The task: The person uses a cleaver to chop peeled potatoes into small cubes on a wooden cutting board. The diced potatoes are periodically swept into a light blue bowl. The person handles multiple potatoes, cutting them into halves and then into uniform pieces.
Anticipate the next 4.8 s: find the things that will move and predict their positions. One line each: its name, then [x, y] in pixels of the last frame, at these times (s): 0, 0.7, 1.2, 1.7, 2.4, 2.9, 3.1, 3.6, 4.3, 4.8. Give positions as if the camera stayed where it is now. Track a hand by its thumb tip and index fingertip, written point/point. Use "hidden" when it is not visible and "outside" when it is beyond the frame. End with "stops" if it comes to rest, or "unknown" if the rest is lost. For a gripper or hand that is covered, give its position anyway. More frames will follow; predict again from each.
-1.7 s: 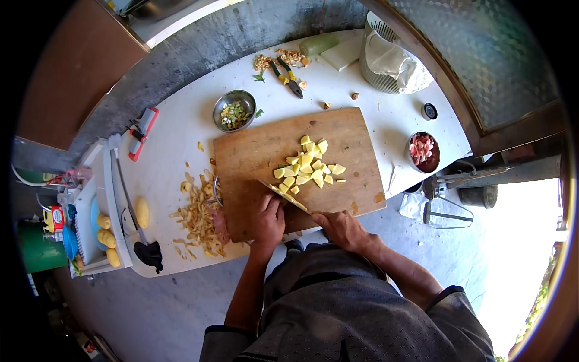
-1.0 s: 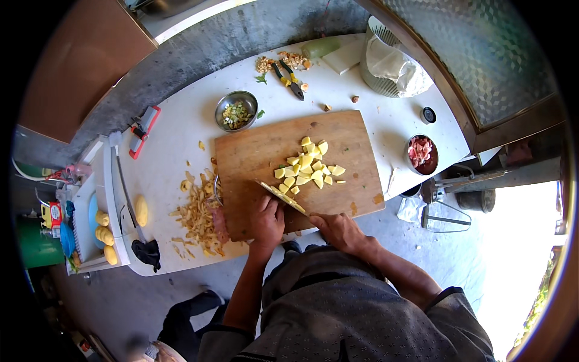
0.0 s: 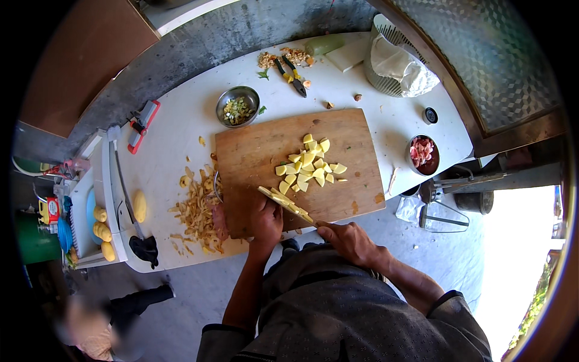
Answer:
steel cleaver: [288, 205] [288, 205] [281, 197] [285, 204] [290, 181] [293, 183] [294, 185] [316, 177] [338, 187] [342, 185]
left hand: [279, 204]/[279, 197] [279, 205]/[278, 199] [278, 206]/[277, 200] [278, 205]/[276, 200] [279, 207]/[275, 197] [291, 225]/[289, 215] [295, 215]/[294, 206] [264, 182]/[259, 174] [331, 185]/[336, 178] [291, 162]/[293, 155]
right hand: [323, 229]/[322, 230] [322, 227]/[320, 225] [313, 221]/[313, 220] [318, 226]/[316, 223] [322, 205]/[321, 207] [326, 208]/[323, 203] [328, 210]/[326, 203] [337, 210]/[345, 197] [350, 215]/[359, 206] [366, 220]/[374, 210]

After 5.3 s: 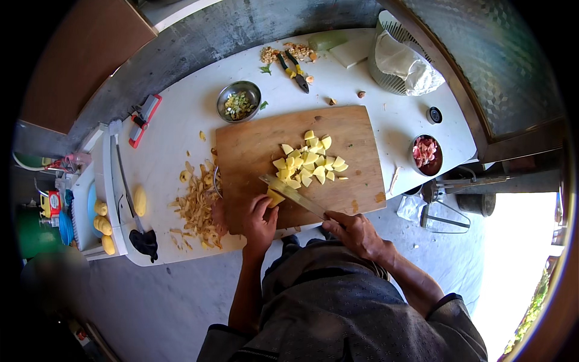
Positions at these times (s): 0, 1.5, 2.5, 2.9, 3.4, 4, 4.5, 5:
steel cleaver: [295, 195] [288, 210] [289, 209] [278, 202] [282, 207] [285, 209] [277, 207] [274, 204]
right hand: [325, 223]/[329, 220] [321, 236]/[324, 233] [322, 232]/[323, 231] [312, 223]/[313, 219] [313, 227]/[316, 226] [319, 231]/[322, 233] [315, 229]/[316, 230] [309, 225]/[311, 224]

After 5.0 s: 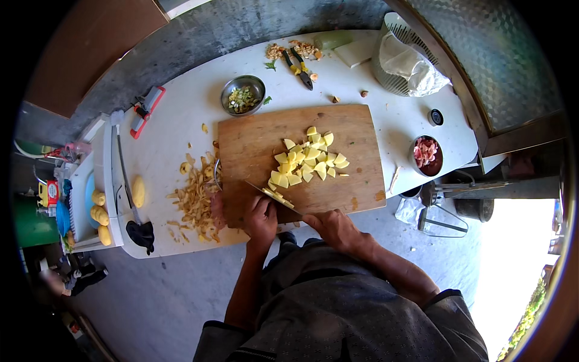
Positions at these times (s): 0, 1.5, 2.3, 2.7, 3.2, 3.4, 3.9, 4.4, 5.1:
steel cleaver: [274, 198] [272, 199] [280, 204] [280, 201] [283, 204] [282, 204] [286, 205] [282, 199] [312, 172]
left hand: [270, 202]/[270, 197] [271, 204]/[271, 199] [272, 204]/[272, 201] [272, 204]/[272, 201] [273, 204]/[273, 201] [273, 203]/[273, 201] [273, 205]/[273, 201] [273, 204]/[273, 200] [272, 170]/[273, 164]
right hand: [308, 220]/[310, 220] [309, 224]/[311, 222] [313, 224]/[314, 225] [316, 222]/[316, 222] [321, 227]/[322, 229] [321, 228]/[322, 230] [322, 228]/[324, 231] [314, 219]/[318, 224] [339, 207]/[344, 197]

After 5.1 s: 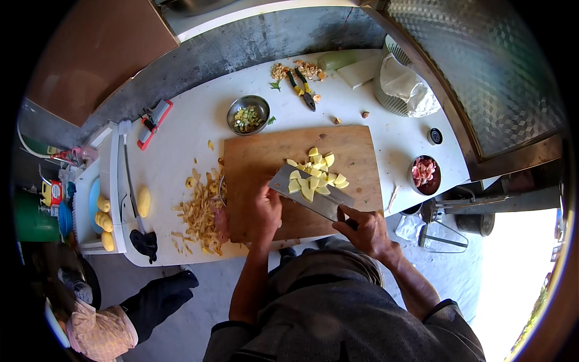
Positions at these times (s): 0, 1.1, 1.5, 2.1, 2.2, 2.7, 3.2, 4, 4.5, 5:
steel cleaver: [312, 193] [339, 207] [313, 222] [298, 202] [303, 193] [312, 195] [322, 197] [320, 201] [313, 193] [301, 189]
whole peeled potato: [144, 202] [144, 202] [144, 202] [144, 202] [144, 202] [144, 202] [144, 202] [147, 201] [215, 195] [268, 205]
left hand: [274, 189]/[275, 183] [313, 185]/[316, 183] [255, 183]/[258, 176] [233, 241]/[231, 236] [234, 244]/[231, 238] [192, 247]/[181, 243] [161, 211]/[144, 205] [139, 203]/[154, 193] [224, 205]/[214, 186] [261, 212]/[271, 195]
right hand: [337, 227]/[343, 217] [365, 236]/[371, 225] [349, 247]/[351, 238] [332, 219]/[332, 227] [336, 209]/[338, 219] [344, 211]/[342, 214] [353, 220]/[350, 211] [347, 225]/[347, 214] [338, 226]/[337, 218] [334, 225]/[336, 215]

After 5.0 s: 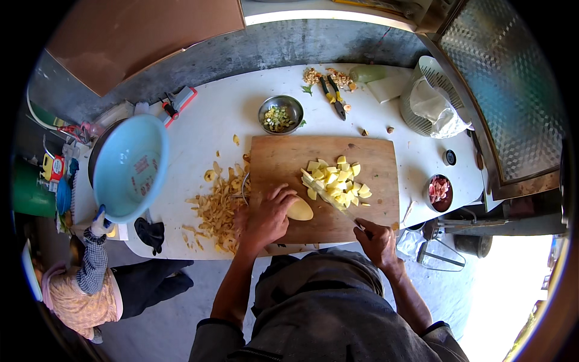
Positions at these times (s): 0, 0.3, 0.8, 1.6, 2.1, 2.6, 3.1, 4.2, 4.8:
steel cleaver: [327, 195] [333, 206] [341, 209] [384, 199] [348, 191] [350, 174] [215, 134] [184, 140] [182, 128]
pile of diced potato: [337, 182] [337, 182] [337, 182] [337, 182] [339, 179] [339, 162] [209, 128] [173, 161] [173, 161]
left hand: [285, 213]/[297, 197] [299, 191]/[294, 181] [314, 176]/[311, 173] [340, 195]/[314, 165] [350, 194]/[332, 163] [355, 178]/[330, 145] [220, 130]/[190, 120] [178, 136]/[173, 122] [191, 158]/[186, 152]
right hand: [357, 232]/[359, 223] [363, 229]/[365, 217] [370, 231]/[372, 221] [392, 223]/[386, 237] [352, 214]/[351, 230] [353, 209]/[355, 224] [232, 164]/[242, 180] [194, 159]/[204, 169] [198, 154]/[205, 164]

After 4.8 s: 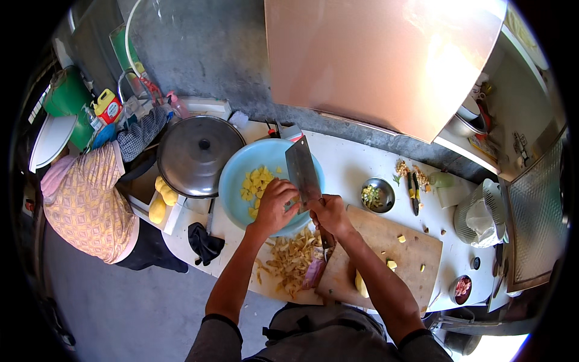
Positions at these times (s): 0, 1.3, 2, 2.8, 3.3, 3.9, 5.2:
steel cleaver: [303, 170] [427, 287] [409, 266] [401, 266] [400, 258] [320, 202] [404, 259]
left hand: [297, 200]/[295, 193] [369, 269]/[373, 251] [382, 247]/[398, 234] [382, 267]/[388, 246] [388, 258]/[395, 237] [298, 198]/[299, 183] [355, 278]/[344, 272]
right hand: [310, 201]/[311, 213] [418, 309]/[412, 316] [406, 292]/[402, 297] [398, 292]/[395, 296] [397, 288]/[395, 295] [332, 235]/[334, 243] [402, 293]/[401, 300]

